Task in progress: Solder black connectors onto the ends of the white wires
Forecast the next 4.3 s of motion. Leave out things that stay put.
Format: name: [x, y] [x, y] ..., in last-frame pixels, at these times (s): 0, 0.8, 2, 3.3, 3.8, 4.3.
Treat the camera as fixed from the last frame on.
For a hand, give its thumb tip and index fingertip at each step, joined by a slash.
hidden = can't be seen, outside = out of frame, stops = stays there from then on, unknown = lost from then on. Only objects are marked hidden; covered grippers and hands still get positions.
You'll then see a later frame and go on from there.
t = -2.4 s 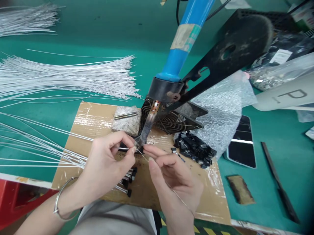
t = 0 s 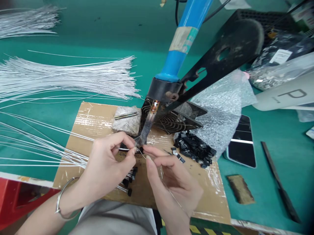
small grey wire-holding jig: [136, 149] [136, 150] [135, 150] hidden hidden [110, 152]
right hand: [148, 158]/[149, 169] [148, 158]/[148, 167] [147, 158]/[147, 167] [268, 180]/[246, 173] [255, 175]/[237, 170] [248, 174]/[233, 168]

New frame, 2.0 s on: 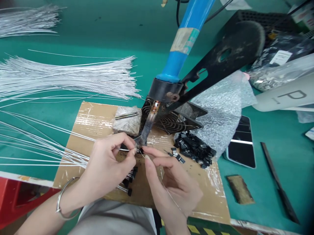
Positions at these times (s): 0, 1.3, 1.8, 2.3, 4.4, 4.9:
thin solder wire: [166, 187] hidden hidden hidden hidden [151, 201]
small grey wire-holding jig: [136, 150] hidden hidden [110, 152] hidden hidden
right hand: [147, 158]/[148, 167] [267, 181]/[246, 174] [255, 176]/[237, 170] [248, 175]/[233, 169] unknown

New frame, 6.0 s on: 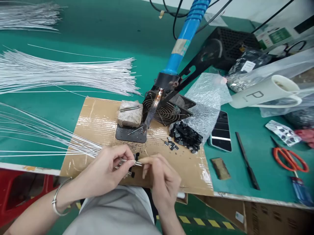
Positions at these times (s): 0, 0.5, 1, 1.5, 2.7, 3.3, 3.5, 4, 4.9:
pair of white wires: [74, 136] [78, 137] [77, 136] [79, 136] [80, 136] [80, 137] stops
thin solder wire: [159, 171] [163, 173] [162, 172] [159, 167] [156, 163] [157, 164] [159, 165] [158, 165] [158, 162]
left hand: [133, 160]/[130, 169] [134, 156]/[131, 166] [135, 158]/[132, 166] [134, 156]/[131, 164] [134, 156]/[133, 164] [135, 155]/[133, 164] [137, 155]/[134, 163] [136, 153]/[133, 159] [134, 155]/[135, 162]
right hand: [154, 160]/[139, 165] [142, 161]/[140, 166] [144, 159]/[139, 162] [141, 160]/[138, 160] [144, 158]/[140, 165] [144, 158]/[141, 161] [144, 158]/[139, 159] [142, 157]/[139, 158] [144, 158]/[143, 164]

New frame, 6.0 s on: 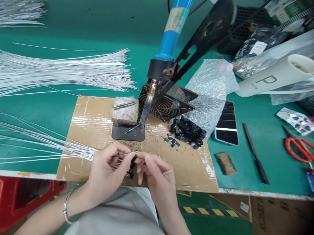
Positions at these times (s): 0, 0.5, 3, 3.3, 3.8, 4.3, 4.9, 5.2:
pair of white wires: [72, 144] [72, 144] [91, 143] [92, 144] hidden hidden [88, 142] [83, 141]
thin solder wire: [170, 165] [201, 167] hidden hidden hidden hidden hidden [203, 159]
small grey wire-holding jig: [134, 155] [136, 153] [126, 150] [128, 149] hidden hidden [130, 147] [134, 148]
left hand: [130, 153]/[130, 160] [131, 152]/[132, 158] [126, 151]/[120, 149] [128, 152]/[120, 148] unknown
right hand: [147, 156]/[139, 155] [180, 143]/[179, 142] [220, 150]/[223, 150] [219, 150]/[223, 150] [219, 151]/[224, 150] [219, 151]/[224, 151] [224, 152]/[224, 152] [191, 149]/[189, 148]

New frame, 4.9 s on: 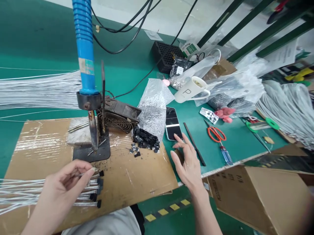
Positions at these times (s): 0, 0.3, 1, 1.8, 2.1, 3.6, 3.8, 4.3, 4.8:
pair of white wires: [34, 182] [23, 183] [8, 185] [11, 182] [10, 181] [14, 178] [14, 177] [14, 173] [12, 174]
thin solder wire: hidden [158, 163] [155, 168] [128, 173] [125, 177] [123, 180] [122, 179] [124, 177] [117, 184]
small black connector: hidden hidden hidden [107, 165] [103, 167] [100, 169] [102, 170] [100, 163] [100, 163]
small grey wire-holding jig: [95, 170] [96, 171] [97, 171] [97, 168] [97, 167] [96, 169] [98, 168] [96, 162] [95, 162]
left hand: [94, 172]/[89, 172] [94, 171]/[92, 174] [94, 170]/[94, 177] [92, 168]/[93, 176] [93, 168]/[94, 176] [94, 169]/[93, 177] [95, 169]/[94, 175] [93, 163]/[93, 169] [92, 163]/[93, 168]
right hand: [173, 152]/[174, 151] [150, 156]/[148, 155] [141, 154]/[144, 155] [109, 163]/[108, 161] [105, 165]/[104, 166] [101, 166]/[100, 170] [113, 162]/[102, 161] [128, 163]/[124, 167] [109, 170]/[109, 181]

